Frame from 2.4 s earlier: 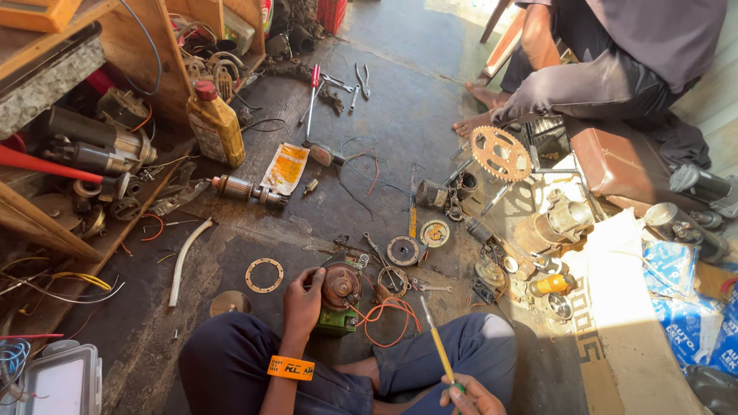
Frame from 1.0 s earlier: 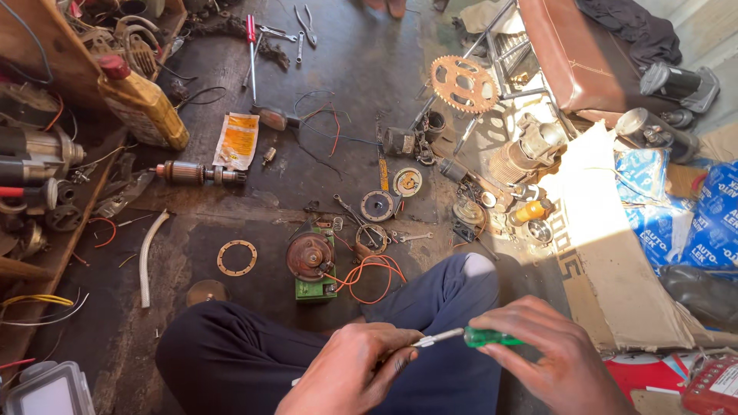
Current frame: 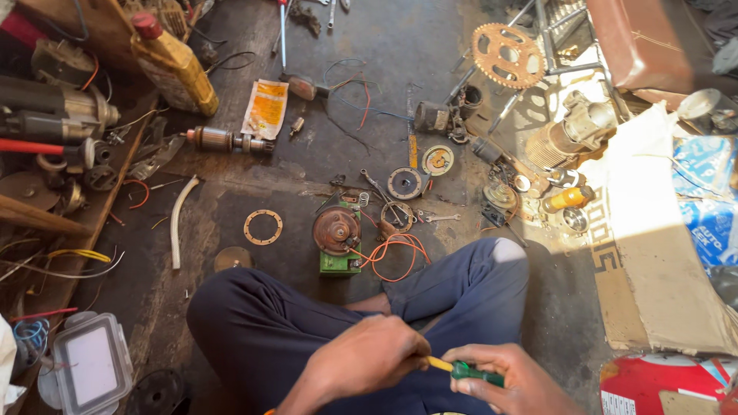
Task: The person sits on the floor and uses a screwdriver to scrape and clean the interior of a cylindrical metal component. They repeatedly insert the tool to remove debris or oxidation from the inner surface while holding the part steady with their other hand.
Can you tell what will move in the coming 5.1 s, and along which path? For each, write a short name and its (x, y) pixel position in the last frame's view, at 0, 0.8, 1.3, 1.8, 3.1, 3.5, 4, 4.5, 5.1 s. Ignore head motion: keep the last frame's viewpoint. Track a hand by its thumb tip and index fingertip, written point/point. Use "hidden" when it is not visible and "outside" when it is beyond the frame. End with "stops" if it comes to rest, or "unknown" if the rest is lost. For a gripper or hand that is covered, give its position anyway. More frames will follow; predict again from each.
screwdriver with yellow shaft and green handle: (443, 365) (444, 322) (436, 327) (436, 319) (443, 210) (425, 198) (482, 211) (474, 200) (500, 248)
round rusty horn with black flared mouth: (336, 229) (335, 221) (349, 180) (368, 183) (376, 179) (383, 177) (296, 152) (377, 175) (388, 268)
long orange wire: (395, 256) (395, 256) (395, 256) (395, 256) (393, 256) (393, 256) (419, 263) (413, 246) (428, 269)
left hand: (423, 365)/(420, 359) (357, 209)/(331, 196) (374, 185)/(344, 167) (386, 184)/(363, 167) (362, 154)/(376, 158) (369, 150)/(374, 154) (287, 132)/(296, 133) (369, 148)/(379, 152) (378, 245)/(384, 243)
right hand: (462, 384)/(447, 360) (456, 348)/(448, 320) (446, 347)/(439, 322) (444, 339)/(437, 320) (415, 229)/(412, 224) (404, 212)/(399, 211) (460, 221)/(454, 232) (452, 205)/(446, 192) (469, 265)/(458, 266)

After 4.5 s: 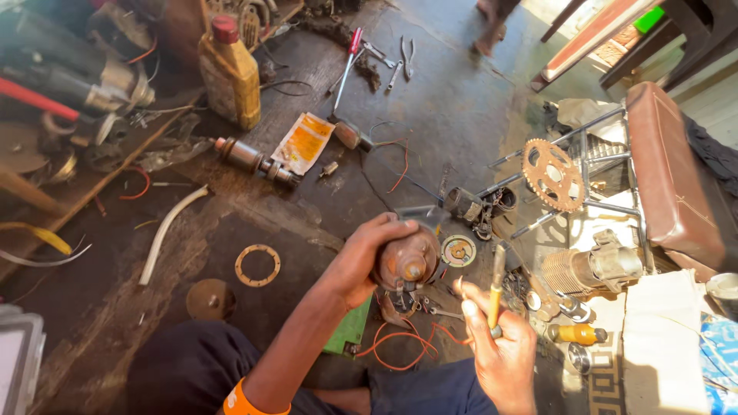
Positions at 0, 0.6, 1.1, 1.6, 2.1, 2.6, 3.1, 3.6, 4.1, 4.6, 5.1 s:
screwdriver with yellow shaft and green handle: (494, 311) (506, 374) (479, 372) (471, 371) (478, 386) (472, 386) (474, 389) (471, 387) (471, 390) (475, 377) (470, 392)
round rusty horn with black flared mouth: (407, 256) (379, 356) (384, 354) (387, 357) (394, 361) (401, 361) (405, 359) (406, 358) (403, 364) (409, 374) (401, 358)
long orange wire: (415, 341) (422, 371) (427, 388) (419, 387) (429, 399) outside outside outside outside outside outside
left hand: (406, 224)/(412, 229) (377, 326)/(382, 324) (374, 319)/(381, 321) (375, 324)/(383, 321) (380, 328)/(388, 328) (390, 333)/(396, 328) (404, 342)/(401, 328) (413, 350)/(403, 330) (398, 338)/(395, 324) (390, 336)/(405, 340) (382, 330)/(386, 321)
right hand: (469, 309)/(465, 292) (468, 381)/(454, 377) (462, 390)/(450, 373) (447, 394)/(453, 382) (456, 401)/(454, 387) (444, 403)/(441, 396) (447, 398)/(442, 402) (445, 397)/(440, 406) (440, 399)/(438, 403) (446, 387)/(444, 379) (433, 400)/(435, 381)

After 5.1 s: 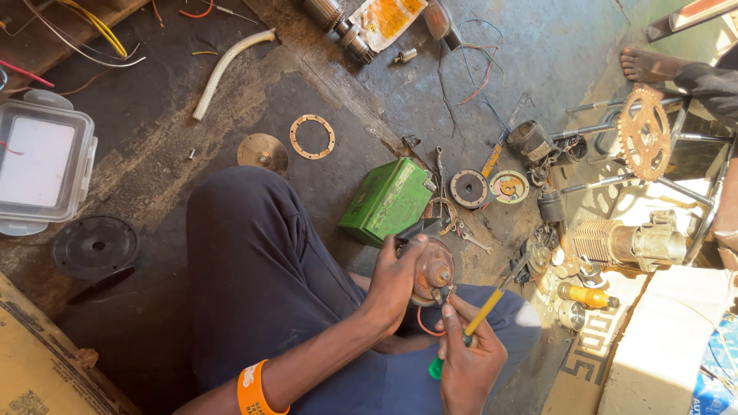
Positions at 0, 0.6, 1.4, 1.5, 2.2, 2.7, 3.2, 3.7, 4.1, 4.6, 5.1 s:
screwdriver with yellow shaft and green handle: (482, 314) (485, 313) (479, 309) (478, 309) (460, 298) (458, 295) (457, 296) (455, 299) (453, 295) (458, 303) (452, 334)
round rusty horn with black flared mouth: (428, 267) (434, 257) (431, 261) (432, 260) (419, 250) (419, 251) (420, 250) (414, 253) (416, 250) (443, 259) (450, 284)
long orange wire: (423, 325) (430, 327) (428, 329) (426, 329) (419, 306) (417, 308) (414, 306) (416, 309) (422, 309) (421, 324) (420, 351)
left hand: (420, 237)/(420, 231) (458, 264)/(430, 228) (451, 259)/(424, 235) (452, 260)/(418, 232) (440, 258)/(412, 229) (439, 256)/(406, 223) (441, 257)/(412, 229) (430, 247)/(406, 225) (433, 248)/(405, 223) (457, 284)/(436, 228) (449, 319)/(465, 252)
right hand: (446, 310)/(450, 296) (456, 311)/(459, 293) (457, 313)/(455, 296) (454, 312)/(453, 294) (435, 296)/(436, 281) (438, 291)/(437, 282) (437, 290)/(433, 283) (435, 292)/(436, 280) (436, 289)/(435, 280) (449, 297)/(439, 297) (447, 326)/(438, 333)

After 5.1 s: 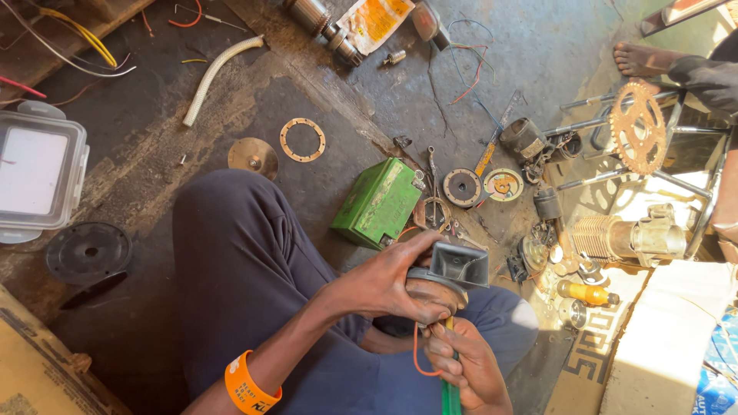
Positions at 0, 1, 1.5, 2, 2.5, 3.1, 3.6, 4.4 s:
screwdriver with yellow shaft and green handle: (449, 334) (449, 349) (466, 360) (470, 391) (436, 374) (481, 389) outside (469, 268)
round rusty horn with black flared mouth: (442, 282) (417, 340) (421, 357) hidden hidden hidden hidden hidden
long orange wire: (416, 352) (412, 254) (417, 261) (424, 271) (411, 274) (426, 282) (445, 281) (456, 236)
left hand: (440, 317)/(456, 251) (392, 359)/(447, 313) (389, 359)/(449, 351) outside (417, 390)/(433, 377) (431, 382)/(444, 365) (462, 402)/outside (459, 239)/(438, 278)
right hand: (443, 326)/(434, 334) (437, 357)/(427, 367) (450, 371)/(437, 388) (452, 392)/(435, 383) (408, 382)/(401, 375) (458, 398)/(451, 402) outside/(455, 402) (450, 259)/(451, 258)

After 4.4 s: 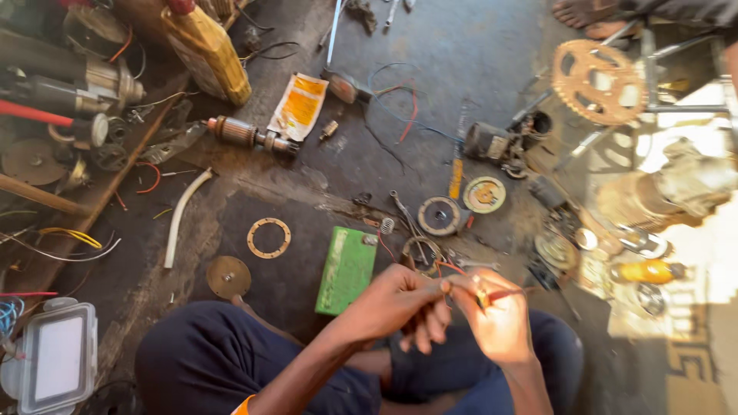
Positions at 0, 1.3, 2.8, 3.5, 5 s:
screwdriver with yellow shaft and green handle: (479, 296) (478, 300) (473, 300) (477, 297) (490, 267)
long orange wire: (445, 270) (434, 318) (428, 315) (424, 286) (420, 297)
left hand: (440, 276)/(438, 323) (419, 279)/(425, 311) (432, 311)/(428, 317) (429, 294)/(435, 322) (433, 312)/(428, 298)
right hand: (455, 294)/(455, 292) (438, 302)/(435, 295) (447, 304)/(443, 315) (440, 304)/(441, 310) (468, 261)/(462, 276)

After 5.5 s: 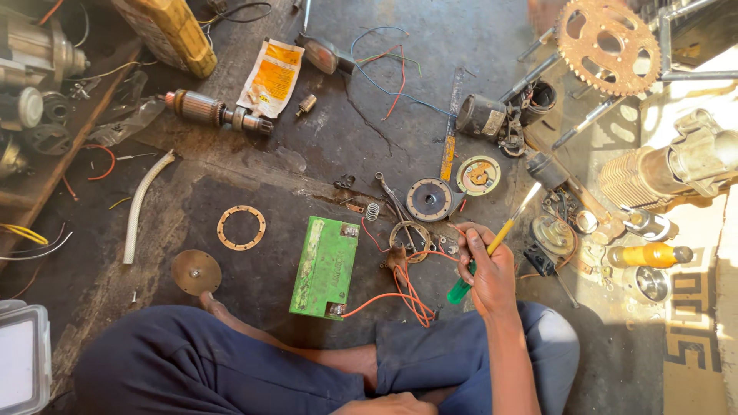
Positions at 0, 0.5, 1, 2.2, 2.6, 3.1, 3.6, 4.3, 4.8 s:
screwdriver with yellow shaft and green handle: (492, 247) (498, 246) (490, 245) (470, 243) (468, 254) (457, 248) (453, 246) (449, 244) (449, 251)
round rusty horn with black flared mouth: hidden hidden hidden (359, 265) (361, 281) (372, 279) (385, 297) (389, 251) (377, 244)
long orange wire: (411, 294) (409, 296) (409, 295) (405, 302) (413, 306) (412, 310) (419, 316) (413, 323) (404, 302)
left hand: (416, 410)/(415, 405) (422, 391)/(427, 379) (433, 367)/(445, 347) (346, 233)/(378, 235) (351, 255)/(393, 242) (363, 264)/(394, 237) (392, 274)/(405, 252) (419, 295)/(364, 206) (382, 264)/(365, 220)
right hand: (472, 233)/(459, 230) (467, 237)/(462, 230) (464, 237)/(457, 232) (413, 242)/(413, 235) (410, 251)/(409, 246) (409, 248)/(406, 243) (412, 249)/(408, 244) (422, 235)/(420, 231) (422, 233)/(422, 228)

